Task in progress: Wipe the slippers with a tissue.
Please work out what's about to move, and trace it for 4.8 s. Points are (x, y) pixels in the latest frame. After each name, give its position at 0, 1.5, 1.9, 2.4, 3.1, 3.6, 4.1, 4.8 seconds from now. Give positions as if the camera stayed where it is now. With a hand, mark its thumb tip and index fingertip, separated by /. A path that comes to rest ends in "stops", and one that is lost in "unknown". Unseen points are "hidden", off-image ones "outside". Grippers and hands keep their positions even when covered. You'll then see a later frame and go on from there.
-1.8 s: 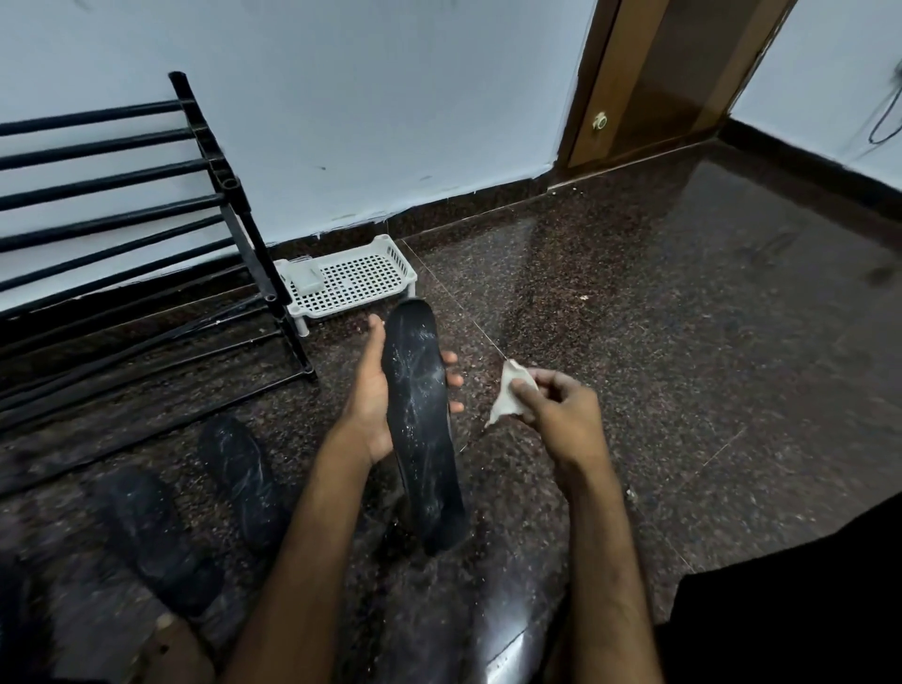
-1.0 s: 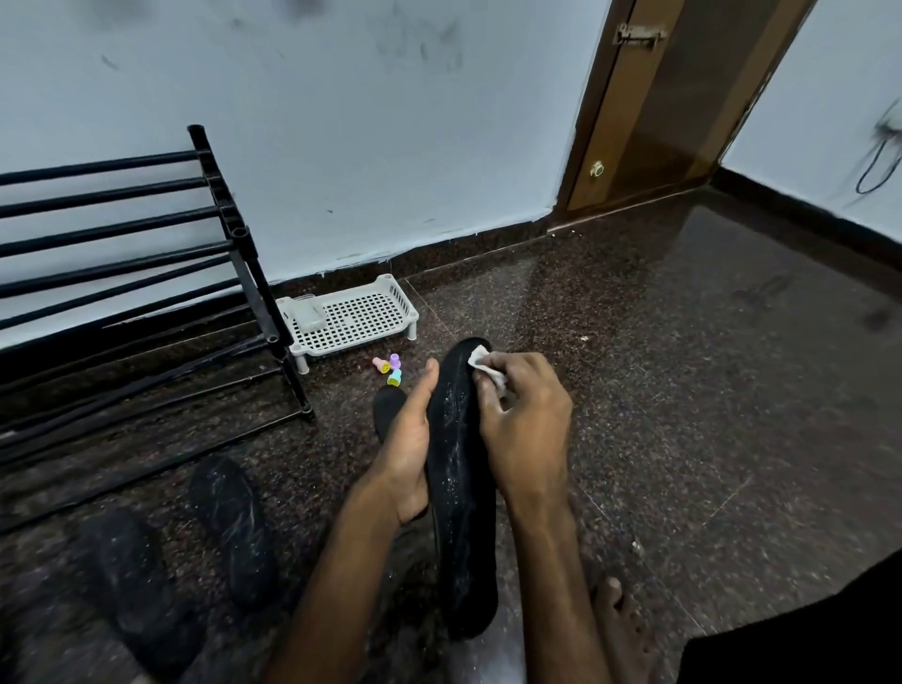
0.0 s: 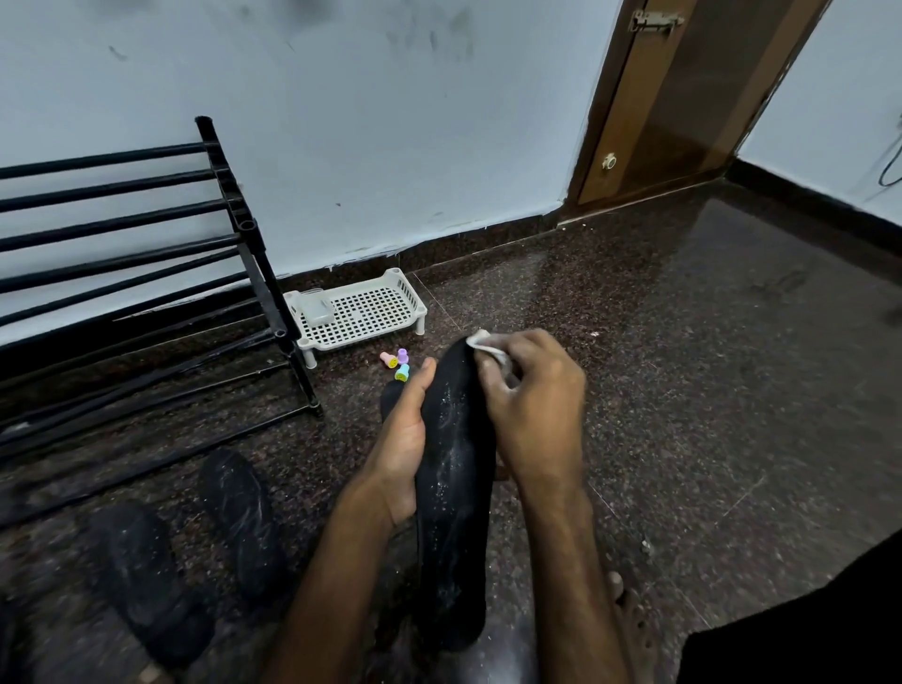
white tissue: (492, 353) (449, 372) (488, 361) (462, 337) (463, 337) (460, 369) (507, 355) (498, 356)
left hand: (437, 363)/(499, 381) (421, 355)/(487, 377) (426, 358)/(497, 377) (427, 348)/(490, 361) (428, 348)/(492, 360) (417, 349)/(484, 372) (419, 352)/(496, 386) (416, 348)/(498, 377)
right hand: (481, 353)/(484, 338) (447, 372)/(444, 357) (481, 360)/(482, 345) (454, 344)/(456, 328) (459, 345)/(459, 329) (459, 370)/(456, 356) (494, 354)/(496, 346) (477, 353)/(481, 350)

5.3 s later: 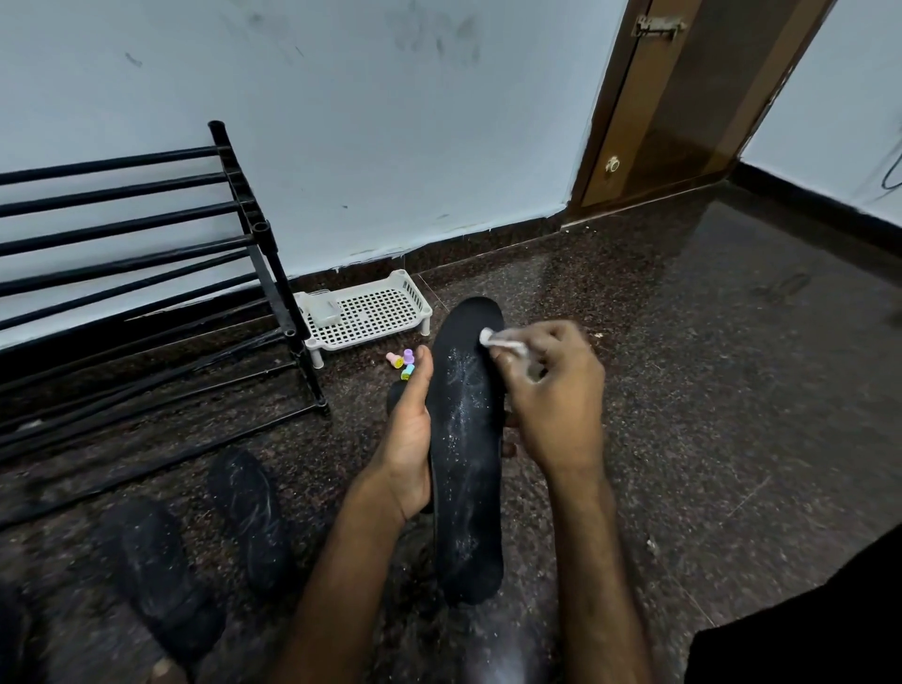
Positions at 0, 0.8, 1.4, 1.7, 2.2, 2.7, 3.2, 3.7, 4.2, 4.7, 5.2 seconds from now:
white tissue: (505, 344) (479, 398) (448, 374) (449, 370) (495, 351) (454, 376) (509, 350) (494, 339) (492, 361) (458, 361) (490, 341)
left hand: (430, 347)/(507, 368) (420, 346)/(497, 372) (428, 344)/(496, 367) (424, 344)/(492, 361) (428, 350)/(498, 362) (425, 346)/(495, 365) (433, 349)/(509, 387) (434, 346)/(514, 378) (438, 349)/(508, 381) stops
right hand: (499, 348)/(499, 334) (475, 399)/(469, 391) (442, 376)/(441, 365) (444, 373)/(443, 362) (488, 351)/(490, 341) (449, 378)/(447, 367) (506, 355)/(506, 342) (489, 350)/(489, 334) (486, 362)/(485, 350) (452, 361)/(450, 347) (485, 344)/(484, 331)

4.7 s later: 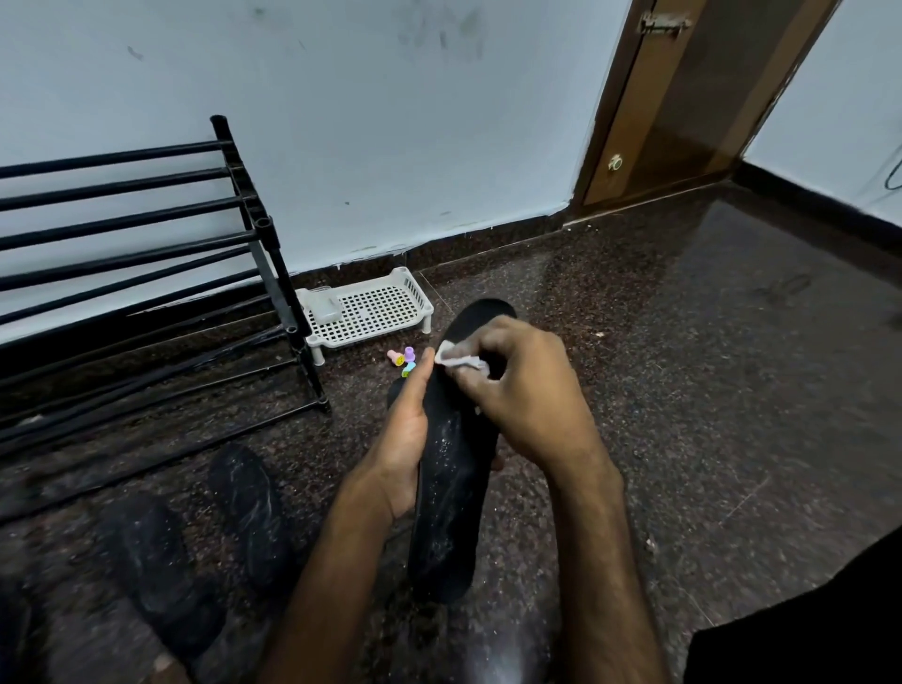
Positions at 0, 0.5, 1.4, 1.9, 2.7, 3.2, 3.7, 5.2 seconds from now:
black slipper insole: (457, 448) (457, 444) (461, 449) (467, 443) (453, 445) (453, 441) (446, 449) (456, 401)
white tissue: (461, 360) (493, 340) (496, 387) (484, 328) (483, 392) (483, 377) (502, 349) (484, 382)
left hand: (444, 347)/(503, 373) (441, 349)/(507, 378) (437, 349)/(515, 383) (450, 342)/(518, 370) (428, 347)/(500, 382) (435, 342)/(501, 376) (435, 346)/(500, 380) (421, 347)/(493, 365)
right hand: (455, 359)/(453, 346) (488, 343)/(487, 330) (483, 390)/(488, 387) (476, 334)/(475, 320) (471, 395)/(475, 390) (476, 378)/(476, 374) (487, 351)/(492, 342) (476, 382)/(473, 377)

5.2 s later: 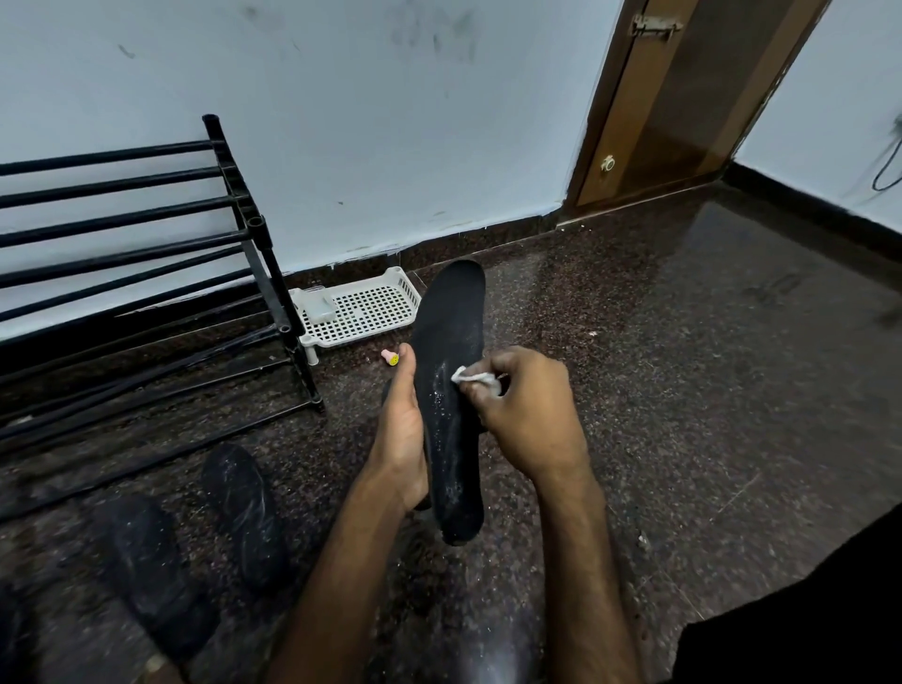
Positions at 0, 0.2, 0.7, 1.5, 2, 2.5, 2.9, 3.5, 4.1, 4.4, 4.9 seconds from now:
black slipper insole: (448, 399) (446, 403) (454, 399) (449, 408) (457, 413) (464, 415) (459, 418) (457, 414) (451, 423) stops
white tissue: (476, 379) (455, 375) (475, 371) (449, 375) (502, 351) (505, 316) (488, 374) (524, 324) (520, 336) (478, 379) (505, 373)
left hand: (414, 345)/(485, 363) (421, 349)/(490, 364) (417, 353)/(482, 357) (420, 353)/(480, 362) (436, 352)/(502, 380) (451, 357)/(511, 395) (442, 353)/(507, 386) (434, 351)/(504, 381) (437, 356)/(502, 393) stops
right hand: (468, 380)/(466, 375) (446, 380)/(443, 369) (464, 373)/(464, 364) (443, 378)/(440, 369) (497, 355)/(494, 340) (499, 323)/(496, 307) (478, 379)/(475, 373) (516, 330)/(517, 315) (514, 342)/(513, 325) (471, 384)/(465, 373) (496, 376)/(493, 367)

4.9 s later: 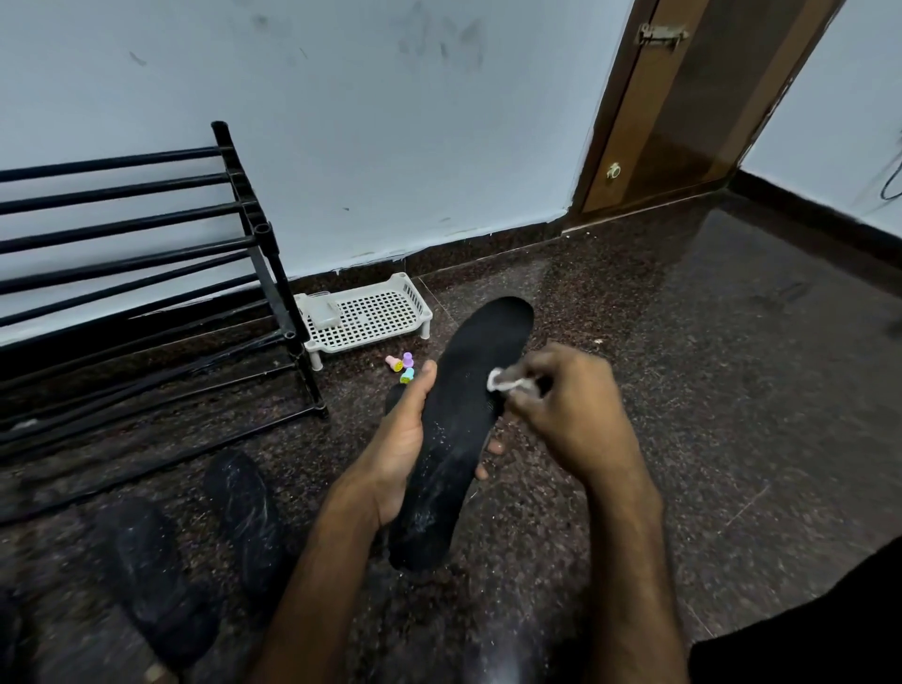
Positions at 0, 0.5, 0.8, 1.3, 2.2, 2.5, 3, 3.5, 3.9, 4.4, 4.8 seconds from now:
black slipper insole: (457, 429) (463, 426) (454, 423) (455, 422) (462, 406) (453, 399) (453, 387) (450, 388) (453, 381) (444, 371) (450, 371)
white tissue: (512, 384) (516, 339) (495, 381) (519, 326) (515, 357) (488, 387) (479, 377) (454, 384) (487, 370) (473, 388) (456, 389)
left hand: (442, 359)/(508, 402) (448, 359)/(512, 405) (435, 355)/(501, 390) (439, 355)/(513, 402) (418, 358)/(500, 381) (412, 359)/(499, 375) (422, 361)/(488, 369) (419, 358)/(487, 371) (419, 357)/(493, 363) (403, 354)/(477, 359) (415, 351)/(483, 365)
right hand: (503, 386)/(500, 377) (505, 347)/(507, 330) (485, 386)/(481, 382) (512, 337)/(509, 323) (498, 351)/(498, 347) (482, 390)/(478, 377) (467, 380)/(460, 368) (443, 385)/(438, 374) (480, 375)/(472, 364) (464, 388)/(456, 377) (450, 392)/(440, 380)

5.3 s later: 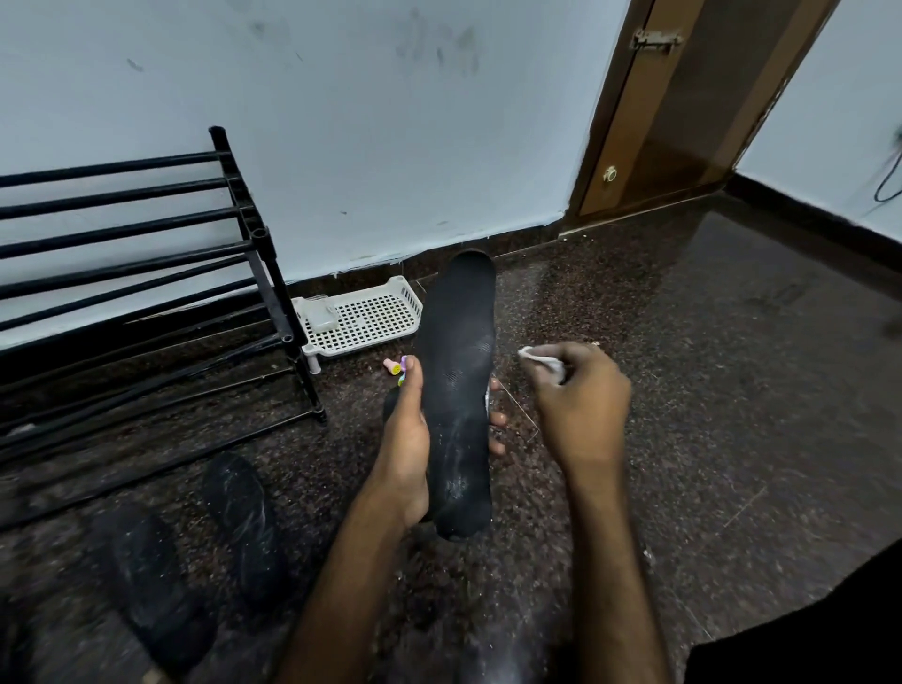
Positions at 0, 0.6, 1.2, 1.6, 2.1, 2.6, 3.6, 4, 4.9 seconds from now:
black slipper insole: (457, 392) (431, 412) (399, 402) (386, 373) (373, 371) (353, 378) (377, 362) (364, 373) (349, 366)
white tissue: (543, 362) (514, 418) (463, 454) (479, 417) (422, 430) (427, 432) (431, 403) (421, 443) (443, 426)
left hand: (417, 356)/(495, 383) (401, 376)/(467, 382) (354, 379)/(434, 375) (350, 369)/(422, 360) (348, 363)/(403, 370) (343, 365)/(387, 381) (395, 374)/(424, 378) (344, 363)/(408, 353) (312, 366)/(400, 342)
right hand: (528, 358)/(529, 349) (497, 405)/(500, 401) (443, 442)/(444, 442) (465, 400)/(466, 403) (404, 440)/(397, 427) (424, 442)/(409, 431) (416, 405)/(417, 399) (403, 449)/(402, 440) (425, 426)/(427, 425)

